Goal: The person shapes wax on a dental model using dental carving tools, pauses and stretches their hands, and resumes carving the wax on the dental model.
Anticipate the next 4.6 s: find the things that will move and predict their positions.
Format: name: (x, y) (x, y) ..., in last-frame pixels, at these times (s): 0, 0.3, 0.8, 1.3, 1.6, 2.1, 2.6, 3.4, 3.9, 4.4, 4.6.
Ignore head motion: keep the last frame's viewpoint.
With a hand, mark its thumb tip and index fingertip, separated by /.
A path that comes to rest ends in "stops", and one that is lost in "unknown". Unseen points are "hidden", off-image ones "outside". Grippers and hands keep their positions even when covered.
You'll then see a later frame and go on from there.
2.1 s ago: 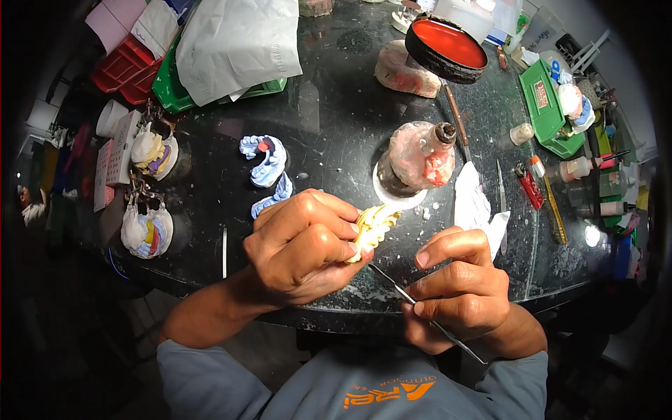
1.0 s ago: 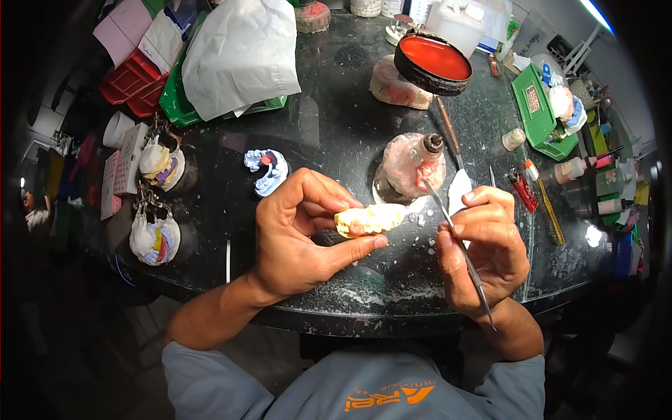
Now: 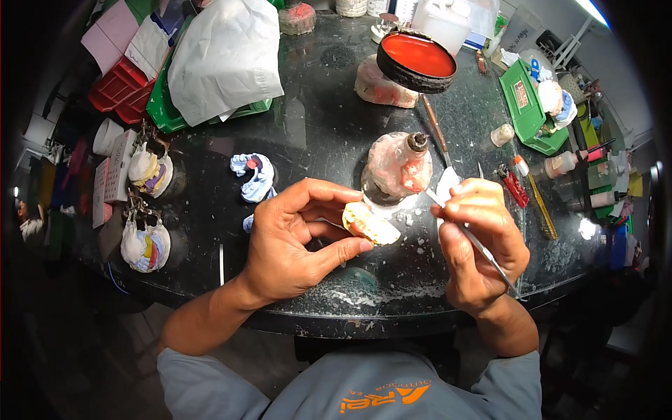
yellow dental model: (371, 224) (372, 230) (373, 234) (372, 235) (372, 234) (366, 232) (353, 220) (362, 229) (362, 230) (362, 231) (370, 233)
double-ended metal wax carver: (472, 239) (447, 281) (433, 291) (431, 290) (430, 290) (456, 259) (465, 233) (425, 304) (422, 304) (424, 301) (431, 294)
left hand: (362, 247)/(356, 195) (365, 253)/(361, 202) (369, 256)/(362, 212) (370, 254)/(363, 215) (370, 254)/(362, 215) (365, 254)/(347, 223) (355, 240)/(328, 228) (360, 246)/(339, 241) (360, 246)/(340, 241) (362, 249)/(342, 237) (365, 255)/(350, 226)
right hand: (441, 228)/(448, 212) (426, 270)/(429, 260) (408, 277)/(420, 276) (409, 274)/(420, 274) (405, 275)/(419, 276) (431, 239)/(447, 232) (439, 228)/(454, 215) (398, 290)/(418, 292) (398, 288)/(416, 291) (400, 289)/(416, 290) (405, 287)/(419, 282)

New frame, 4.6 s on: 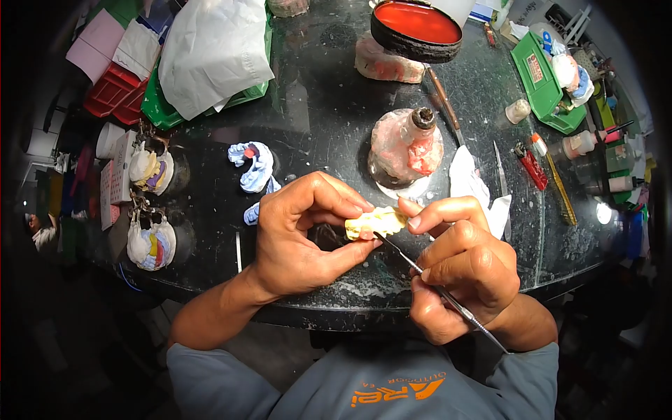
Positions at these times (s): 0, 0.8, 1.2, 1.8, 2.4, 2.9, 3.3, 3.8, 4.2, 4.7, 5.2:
double-ended metal wax carver: (441, 292) (435, 290) (441, 290) (437, 288) (436, 289) (439, 288) (495, 202) (490, 208) (487, 200) (487, 197) (496, 198)
right hand: (413, 283)/(428, 280) (406, 276)/(426, 277) (412, 274)/(436, 279) (409, 272)/(430, 275) (408, 272)/(430, 275) (410, 272)/(431, 275) (465, 194)/(486, 177) (461, 191)/(475, 177) (461, 192)/(478, 168) (465, 189)/(479, 163) (471, 185)/(487, 160)

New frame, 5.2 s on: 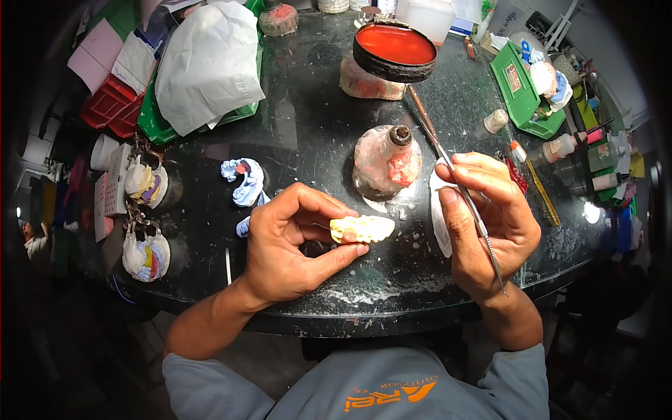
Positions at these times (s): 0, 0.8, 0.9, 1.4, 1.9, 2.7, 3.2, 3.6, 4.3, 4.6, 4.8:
double-ended metal wax carver: (468, 203) (422, 273) (417, 281) (419, 296) (416, 295) (420, 290) (417, 289) (416, 289) (444, 272) (442, 273) (438, 276)
left hand: (357, 252)/(339, 214) (353, 246)/(331, 213) (351, 247)/(330, 216) (349, 248)/(328, 232) (350, 250)/(328, 235) (353, 251)/(335, 223) (351, 249)/(337, 219) (353, 250)/(336, 220) (357, 249)/(331, 214) stops
right hand: (445, 193)/(458, 169) (396, 264)/(404, 254) (393, 272)/(403, 264) (394, 281)/(410, 283) (392, 282)/(410, 282) (395, 279)/(410, 278) (390, 278)/(404, 274) (397, 276)/(404, 273) (428, 262)/(436, 256) (426, 262)/(433, 256) (422, 264)/(428, 257)

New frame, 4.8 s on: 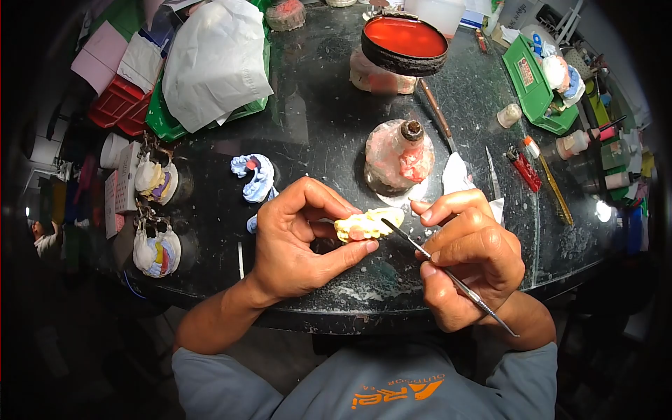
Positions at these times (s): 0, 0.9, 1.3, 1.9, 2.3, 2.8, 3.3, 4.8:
yellow dental model: (369, 224) (376, 229) (370, 228) (370, 229) (370, 233) (347, 247) (336, 255) (336, 256)
double-ended metal wax carver: (449, 276) (465, 245) (437, 275) (435, 275) (467, 228) (448, 271) (433, 286) (424, 287)
left hand: (368, 247)/(344, 212) (369, 247)/(363, 205) (363, 244)/(367, 195) (363, 245)/(365, 196) (359, 240)/(372, 192) (341, 236)/(377, 207) (340, 238)/(375, 229) (342, 241)/(371, 234)
right hand: (433, 263)/(439, 257) (436, 226)/(451, 224) (417, 259)/(432, 262) (414, 257)/(430, 261) (442, 213)/(466, 211) (424, 261)/(441, 258) (407, 275)/(425, 276) (400, 277)/(420, 281)

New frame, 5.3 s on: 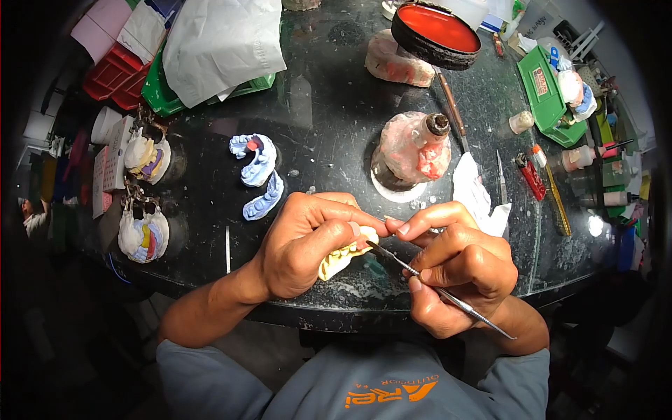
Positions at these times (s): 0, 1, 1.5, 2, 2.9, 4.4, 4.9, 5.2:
yellow dental model: (345, 252) (353, 225) (368, 216) (372, 221) (368, 213) stops
double-ended metal wax carver: (439, 290) (555, 237) (559, 190) (474, 206) hidden hidden hidden hidden
left hand: (351, 233)/(381, 232) (346, 204)/(378, 196) (380, 240)/(383, 188) (379, 236)/(379, 199) outside/(439, 416) (377, 289)/(377, 290) outside/(389, 407) outside/(416, 407)
right hand: (413, 275)/(434, 281) (542, 213)/(555, 219) (538, 154)/(539, 148) (482, 183)/(478, 173) outside/(428, 418) (503, 302)/(507, 297) outside outside

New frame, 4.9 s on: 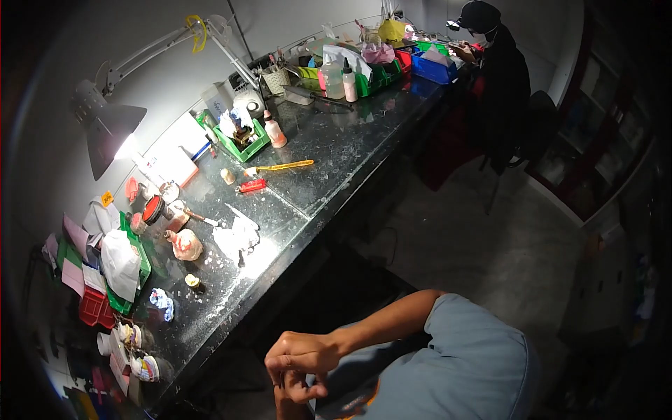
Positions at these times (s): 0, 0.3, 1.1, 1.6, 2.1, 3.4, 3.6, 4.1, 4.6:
left hand: (320, 381)/(309, 372) (335, 373)/(328, 356) (292, 344)/(274, 334) (291, 322)/(280, 322) (296, 326)/(287, 322) (293, 327)/(285, 322) (294, 329)/(286, 324) (308, 340)/(299, 329) (197, 339)/(177, 329)
right hand: (268, 359)/(279, 374) (297, 369)/(303, 382) (339, 289)/(332, 266) (337, 296)/(330, 276) (328, 403)/(296, 411) (286, 253)/(288, 253) (319, 293)/(319, 287) (373, 312)/(365, 287) (292, 270)/(286, 270)

